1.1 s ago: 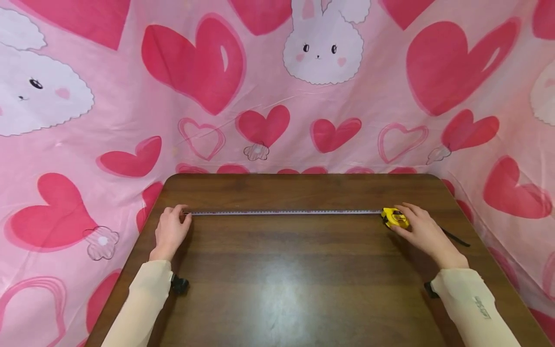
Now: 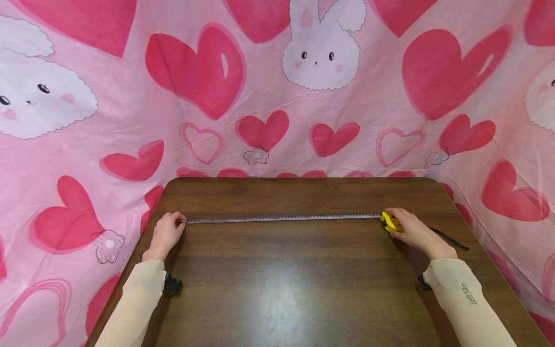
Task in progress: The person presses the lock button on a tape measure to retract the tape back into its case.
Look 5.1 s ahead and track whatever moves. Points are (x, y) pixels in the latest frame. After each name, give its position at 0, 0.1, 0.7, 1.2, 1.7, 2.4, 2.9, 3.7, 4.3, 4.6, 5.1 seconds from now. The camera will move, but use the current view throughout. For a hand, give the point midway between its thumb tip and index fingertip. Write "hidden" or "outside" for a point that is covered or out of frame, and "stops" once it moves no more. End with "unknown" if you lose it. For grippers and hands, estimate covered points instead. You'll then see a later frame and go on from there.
yellow tape measure: (391, 223) (392, 223) (399, 228) (403, 231) (408, 233) (406, 234) (405, 233) (399, 233) (397, 234) stops
left hand: (182, 224) (181, 225) (182, 226) (182, 226) (185, 224) (184, 225) (187, 226) (192, 225) (198, 225) stops
right hand: (390, 224) (388, 224) (395, 236) (400, 239) (405, 244) (403, 232) (404, 232) (399, 235) (396, 235) stops

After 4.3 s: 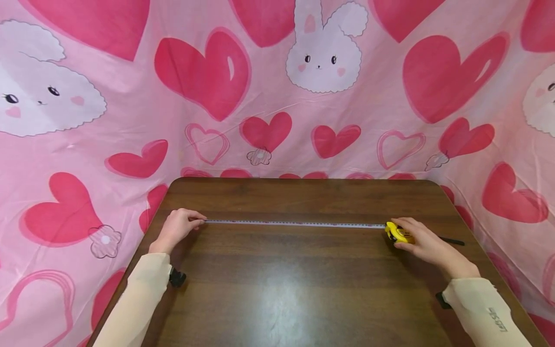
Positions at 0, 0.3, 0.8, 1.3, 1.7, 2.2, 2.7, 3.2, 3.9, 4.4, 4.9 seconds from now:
yellow tape measure: (396, 233) (394, 234) (393, 233) (389, 233) (386, 233) (384, 232) (383, 232) (380, 232) (377, 234) (374, 234) (372, 233)
left hand: (201, 222) (204, 222) (205, 223) (207, 224) (209, 223) (211, 224) (213, 224) (216, 224) (220, 226) (224, 226) (228, 225)
right hand: (396, 235) (394, 235) (392, 235) (388, 235) (385, 235) (383, 233) (381, 233) (379, 233) (374, 234) (372, 235) (370, 234)

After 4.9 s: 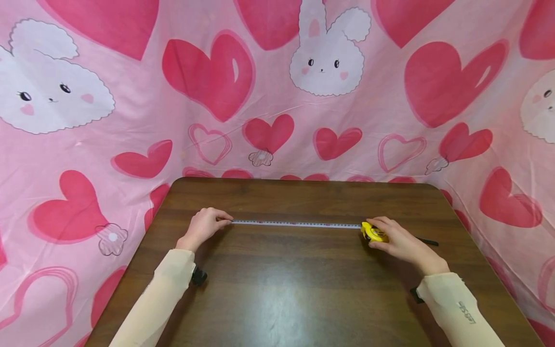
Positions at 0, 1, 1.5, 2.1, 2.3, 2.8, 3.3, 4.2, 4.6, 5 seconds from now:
yellow tape measure: (372, 233) (367, 233) (364, 233) (361, 233) (360, 234) (357, 233) (353, 232) (349, 235) (347, 236) (344, 236)
left hand: (230, 223) (238, 223) (242, 223) (244, 224) (245, 224) (248, 224) (250, 224) (256, 227) (258, 229) (261, 229)
right hand: (370, 234) (364, 234) (361, 233) (359, 234) (357, 234) (354, 234) (350, 233) (346, 237) (343, 239) (341, 238)

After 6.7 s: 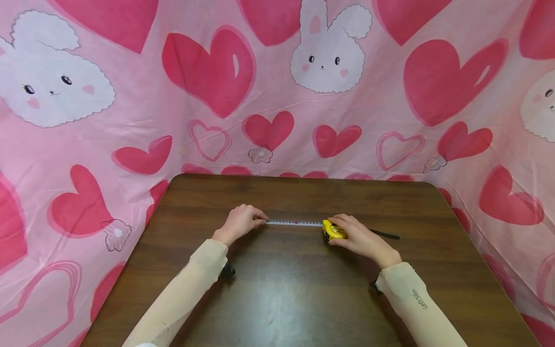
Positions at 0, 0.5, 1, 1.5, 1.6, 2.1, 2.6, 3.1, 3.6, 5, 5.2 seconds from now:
yellow tape measure: (333, 231) (331, 230) (329, 231) (326, 231) (326, 231) (323, 232) (321, 232) (318, 232) (316, 233) (307, 235) (307, 235)
left hand: (267, 223) (270, 222) (273, 223) (276, 224) (277, 224) (284, 225) (286, 226) (290, 226) (292, 227) (299, 228) (299, 228)

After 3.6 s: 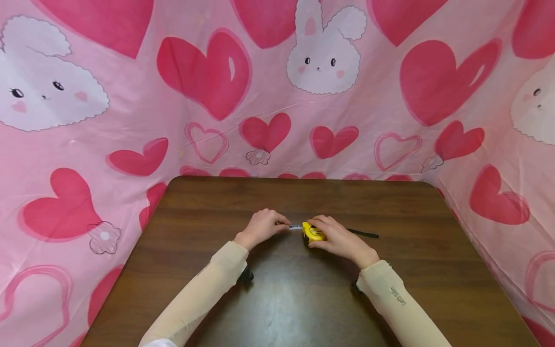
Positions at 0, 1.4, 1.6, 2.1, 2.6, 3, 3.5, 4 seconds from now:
yellow tape measure: (314, 233) (306, 235) (305, 235) (309, 236) (328, 234) (342, 232) (355, 230) (363, 228)
left hand: (290, 228) (297, 229) (297, 229) (295, 228) (284, 231) (265, 228) (246, 225) (237, 226)
right hand: (308, 236) (301, 239) (301, 239) (305, 239) (324, 238) (339, 234) (352, 230) (360, 228)

